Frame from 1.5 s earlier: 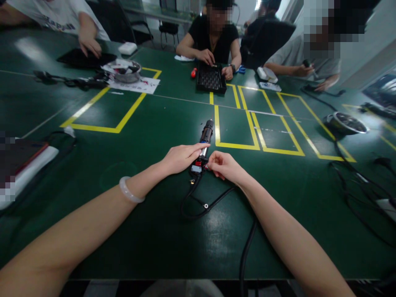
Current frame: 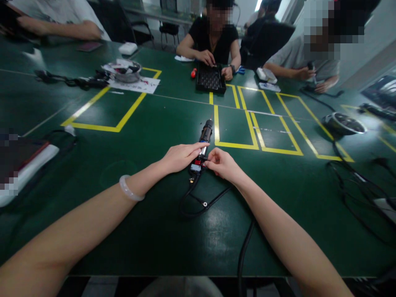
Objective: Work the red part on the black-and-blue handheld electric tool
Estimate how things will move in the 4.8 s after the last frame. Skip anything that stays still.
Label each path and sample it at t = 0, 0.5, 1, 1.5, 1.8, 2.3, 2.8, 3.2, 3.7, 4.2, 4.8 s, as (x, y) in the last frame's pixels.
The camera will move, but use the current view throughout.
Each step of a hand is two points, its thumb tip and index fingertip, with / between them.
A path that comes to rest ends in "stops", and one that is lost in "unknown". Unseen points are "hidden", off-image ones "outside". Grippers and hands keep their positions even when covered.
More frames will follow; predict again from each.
black-and-blue corded electric screwdriver: (202, 145) (203, 144) (203, 144) (174, 137) (133, 122) (100, 108) (106, 114) (154, 131) (201, 141) stops
left hand: (200, 150)/(207, 144) (210, 172)/(207, 143) (209, 168)/(206, 143) (179, 157)/(176, 134) (139, 139)/(133, 118) (120, 126)/(104, 108) (121, 126)/(112, 113) (165, 145)/(160, 130) (209, 160)/(209, 144) (213, 170)/(210, 146) (212, 170)/(210, 145)
right hand: (204, 164)/(210, 160) (205, 164)/(206, 151) (207, 157)/(206, 149) (212, 154)/(210, 149) (211, 155)/(210, 152) (210, 156)/(208, 155) (208, 156)/(206, 156) (209, 153)/(214, 164) (205, 158)/(208, 157) (208, 161)/(211, 160) (206, 161)/(211, 160)

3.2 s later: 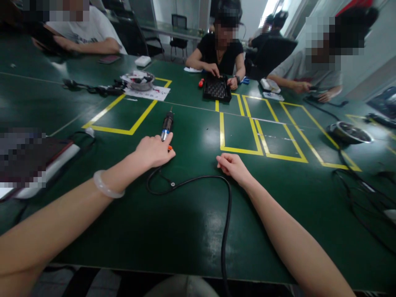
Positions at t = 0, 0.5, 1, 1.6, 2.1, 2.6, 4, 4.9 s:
black-and-blue corded electric screwdriver: (165, 134) (208, 145) (210, 146) (210, 146) (210, 146) (210, 146) hidden (136, 125)
left hand: (174, 148)/(171, 134) (215, 163)/(216, 149) (220, 173)/(217, 150) (219, 172)/(216, 150) (219, 172)/(216, 149) (219, 168)/(215, 147) unknown
right hand: (216, 156)/(220, 167) (212, 161)/(214, 160) (215, 164)/(217, 163) (213, 164)/(217, 163) (211, 164)/(217, 159) (213, 160)/(215, 153) (219, 157)/(218, 159) (217, 158)/(217, 161)

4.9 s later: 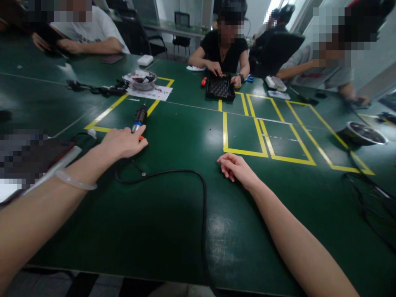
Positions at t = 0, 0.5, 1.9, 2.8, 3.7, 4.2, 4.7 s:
black-and-blue corded electric screwdriver: (137, 126) (199, 143) (213, 147) (214, 147) (210, 147) (166, 135) (122, 117)
left hand: (147, 138)/(143, 126) (205, 161)/(204, 145) (217, 175)/(219, 150) (219, 173)/(218, 152) (214, 169)/(214, 151) (170, 153)/(170, 137) (132, 133)/(125, 117)

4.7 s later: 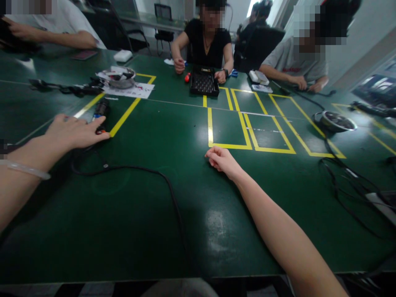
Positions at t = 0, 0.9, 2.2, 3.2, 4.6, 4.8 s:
black-and-blue corded electric screwdriver: (98, 118) (133, 132) (196, 144) (197, 144) (169, 139) (145, 131)
left hand: (111, 135)/(102, 118) (144, 146)/(141, 133) (205, 169)/(204, 147) (204, 168)/(205, 146) (176, 158)/(175, 140) (151, 149)/(149, 133)
right hand: (208, 155)/(207, 157) (204, 153)/(209, 163) (203, 160)/(206, 160) (200, 161)/(205, 161) (210, 153)/(211, 156) (210, 154)/(211, 157)

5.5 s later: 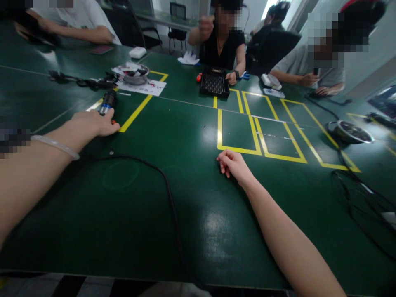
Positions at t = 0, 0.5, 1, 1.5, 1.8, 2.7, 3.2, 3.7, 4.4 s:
black-and-blue corded electric screwdriver: (105, 108) (104, 107) (138, 123) (203, 143) (208, 145) stops
left hand: (123, 123)/(112, 110) (122, 125)/(111, 110) (151, 138)/(145, 126) (211, 162)/(210, 148) (217, 168)/(215, 148) (217, 171)/(215, 150) (217, 171)/(216, 150) (217, 171)/(216, 149) (217, 166)/(214, 150)
right hand: (219, 157)/(220, 160) (218, 158)/(218, 161) (217, 158)/(217, 161) (210, 160)/(213, 162) (213, 163)/(215, 162) stops

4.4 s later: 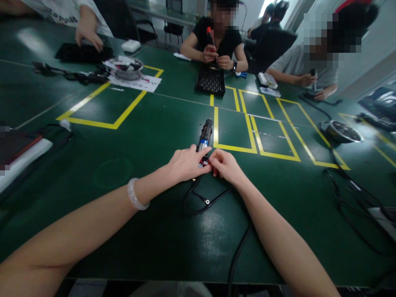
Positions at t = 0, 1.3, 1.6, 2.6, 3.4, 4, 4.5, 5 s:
black-and-blue corded electric screwdriver: (204, 144) (112, 112) (101, 107) (159, 130) (202, 142) stops
left hand: (212, 165)/(210, 148) (120, 128)/(117, 112) (111, 124)/(107, 107) (170, 146)/(168, 131) (210, 169)/(209, 145) (209, 169)/(209, 146) (211, 167)/(208, 146) (209, 164)/(208, 145)

